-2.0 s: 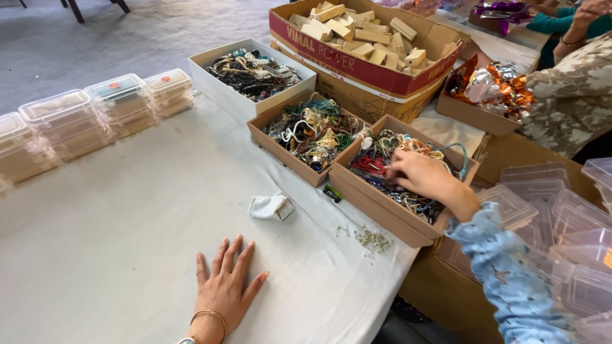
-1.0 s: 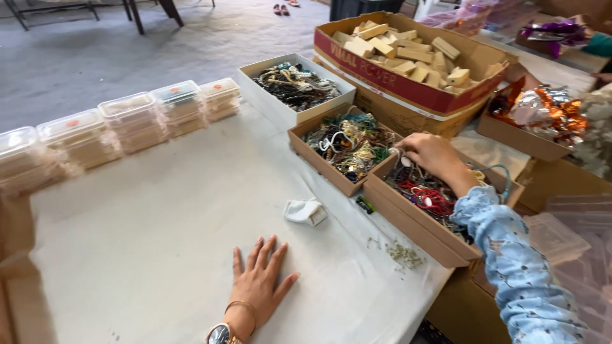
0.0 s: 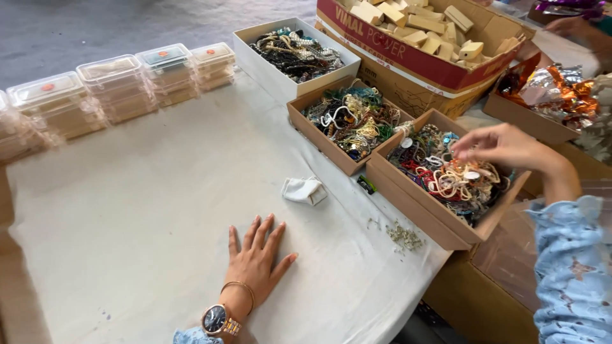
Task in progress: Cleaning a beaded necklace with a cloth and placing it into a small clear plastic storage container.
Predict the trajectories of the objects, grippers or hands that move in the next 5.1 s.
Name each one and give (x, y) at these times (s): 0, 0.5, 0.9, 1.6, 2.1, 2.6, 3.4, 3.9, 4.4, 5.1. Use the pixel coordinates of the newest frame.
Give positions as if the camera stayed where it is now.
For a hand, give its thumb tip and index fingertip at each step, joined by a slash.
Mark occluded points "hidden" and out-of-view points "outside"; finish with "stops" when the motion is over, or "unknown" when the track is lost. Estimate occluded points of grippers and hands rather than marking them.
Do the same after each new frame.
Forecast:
pale pink beaded necklace: hidden hidden (457, 120) (399, 144) (232, 191) (223, 220) (159, 200) (207, 183) (201, 166) (201, 174)
left hand: (294, 255)/(282, 220) (294, 255)/(282, 220) (293, 255)/(282, 219) (291, 250)/(277, 219) (196, 186)/(206, 170) (188, 188)/(192, 179) (51, 188)/(50, 176) (127, 230)/(111, 190) (107, 223)/(91, 189) (104, 227)/(86, 192)
right hand: (463, 163)/(453, 155) (439, 153)/(440, 146) (486, 96)/(486, 96) (429, 85)/(426, 87) (217, 154)/(216, 152) (206, 165)/(201, 163) (229, 208)/(225, 204) (259, 153)/(253, 146) (261, 142)/(255, 131) (261, 150)/(256, 135)

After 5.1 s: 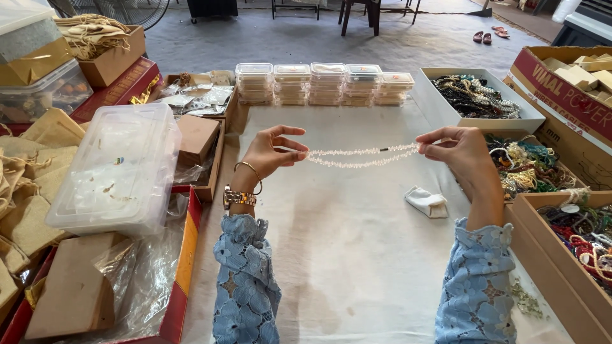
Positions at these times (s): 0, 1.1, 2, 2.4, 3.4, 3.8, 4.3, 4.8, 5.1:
pale pink beaded necklace: (362, 157) (354, 204) (354, 204) (354, 204) (362, 197) (377, 197) (353, 202) (369, 199) (385, 194)
small white cloth: (426, 203) (426, 203) (426, 203) (426, 203) (412, 177) (343, 203) (351, 183) (411, 182) (339, 206)
left hand: (304, 156)/(303, 133) (300, 143)/(294, 131) (320, 165)/(314, 150) (332, 183)/(331, 176) (321, 209)/(320, 202) (327, 212)/(319, 214) stops
right hand: (421, 150)/(421, 139) (441, 133)/(441, 122) (440, 130)/(441, 122) (374, 170)/(372, 161) (405, 186)/(407, 170) (356, 213)/(342, 198) (366, 197)/(363, 183) (411, 192)/(406, 181) (356, 218)/(340, 206)

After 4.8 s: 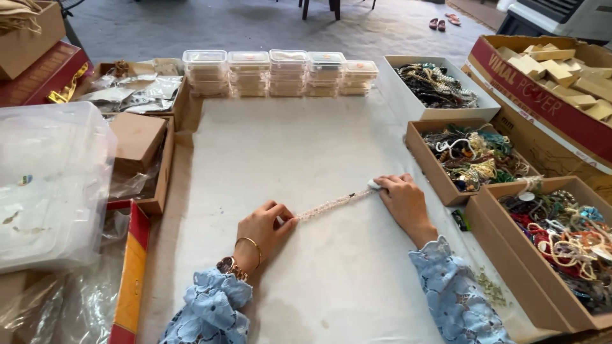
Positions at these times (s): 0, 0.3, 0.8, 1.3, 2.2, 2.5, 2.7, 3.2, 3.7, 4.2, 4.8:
pale pink beaded necklace: (334, 204) (350, 198) (325, 206) (326, 204) (328, 203) (321, 206) (340, 197) (330, 201) (340, 195) (318, 209) (332, 203)
small white cloth: (375, 184) (303, 216) (365, 186) (369, 188) (375, 182) (338, 189) (297, 213) (375, 187) (295, 213) (316, 193) (385, 192)
right hand: (375, 192)/(369, 181) (322, 224)/(305, 212) (373, 192)/(366, 182) (370, 190)/(366, 181) (375, 182)/(370, 176) (349, 193)/(342, 185) (318, 222)/(301, 212) (372, 192)/(375, 173) (323, 220)/(303, 203) (340, 203)/(326, 189) (389, 179)/(385, 182)

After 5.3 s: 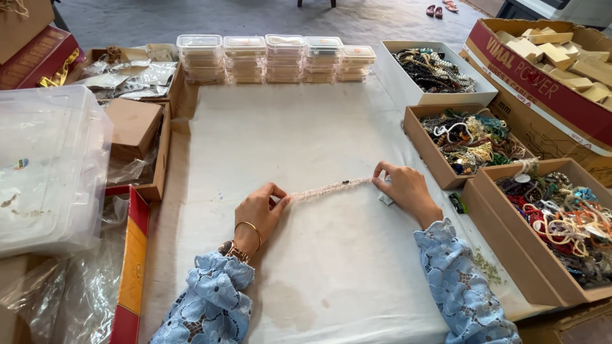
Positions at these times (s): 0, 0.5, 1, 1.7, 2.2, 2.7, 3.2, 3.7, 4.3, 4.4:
pale pink beaded necklace: (330, 188) (336, 191) (336, 189) (313, 199) (332, 189) stops
small white cloth: (385, 198) (385, 198) (385, 198) (335, 177) (369, 164) (375, 169) (383, 189) stops
left hand: (288, 199)/(282, 199) (293, 202)/(288, 201) (301, 211)/(299, 200) (294, 203)/(289, 200) stops
right hand: (374, 181)/(377, 176) (378, 174)/(379, 171) (372, 179)/(372, 177) (341, 185)/(342, 169) (374, 170)/(367, 158) (381, 175)/(369, 167) (376, 177)/(374, 168) (375, 175)/(378, 172) stops

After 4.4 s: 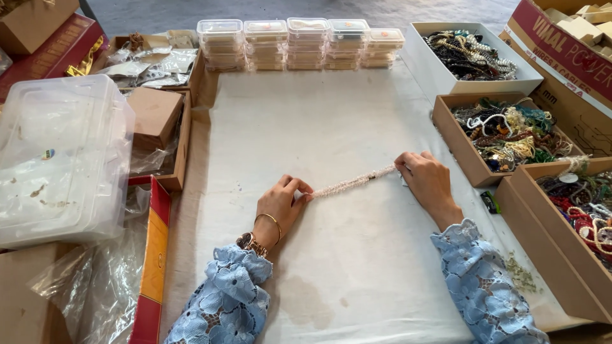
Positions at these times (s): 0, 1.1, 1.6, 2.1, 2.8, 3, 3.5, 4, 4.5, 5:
pale pink beaded necklace: (353, 183) (351, 185) (367, 181) (373, 179) (361, 181) (342, 190) (357, 184) (362, 179) (353, 184) (354, 169)
small white cloth: (403, 181) (403, 177) (322, 190) (320, 184) (315, 191) (365, 172) (333, 191) (310, 193) (399, 169) (370, 177)
right hand: (397, 166)/(399, 165) (406, 184)/(406, 168) (334, 207)/(323, 192) (342, 200)/(330, 186) (339, 208)/(320, 195) (378, 184)/(366, 174) (351, 205)/(333, 191) (340, 203)/(322, 189) (402, 171)/(392, 163) (403, 159)/(403, 156)

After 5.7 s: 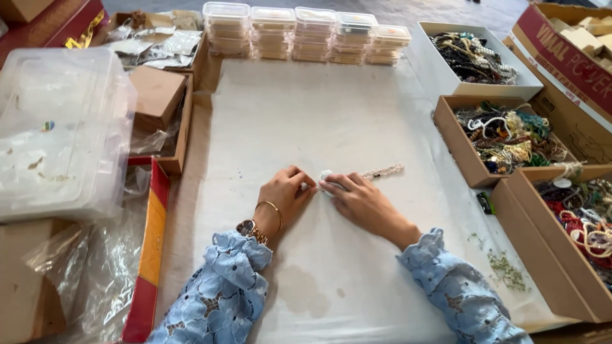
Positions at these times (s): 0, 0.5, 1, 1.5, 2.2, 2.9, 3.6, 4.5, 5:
pale pink beaded necklace: (377, 173) (380, 173) (349, 181) (344, 185) (346, 183) (348, 180) (357, 177) (355, 172) (354, 173)
small white cloth: (326, 179) (328, 176) (381, 158) (363, 168) (370, 165) (384, 163) (405, 160) (405, 169) (405, 167)
right hand: (338, 195)/(329, 177) (342, 190)/(336, 173) (385, 172)/(376, 159) (377, 183)/(362, 172) (382, 180)/(369, 169) (391, 174)/(380, 164) (406, 167)/(398, 158) (401, 162)/(402, 160) (400, 161)/(400, 160)

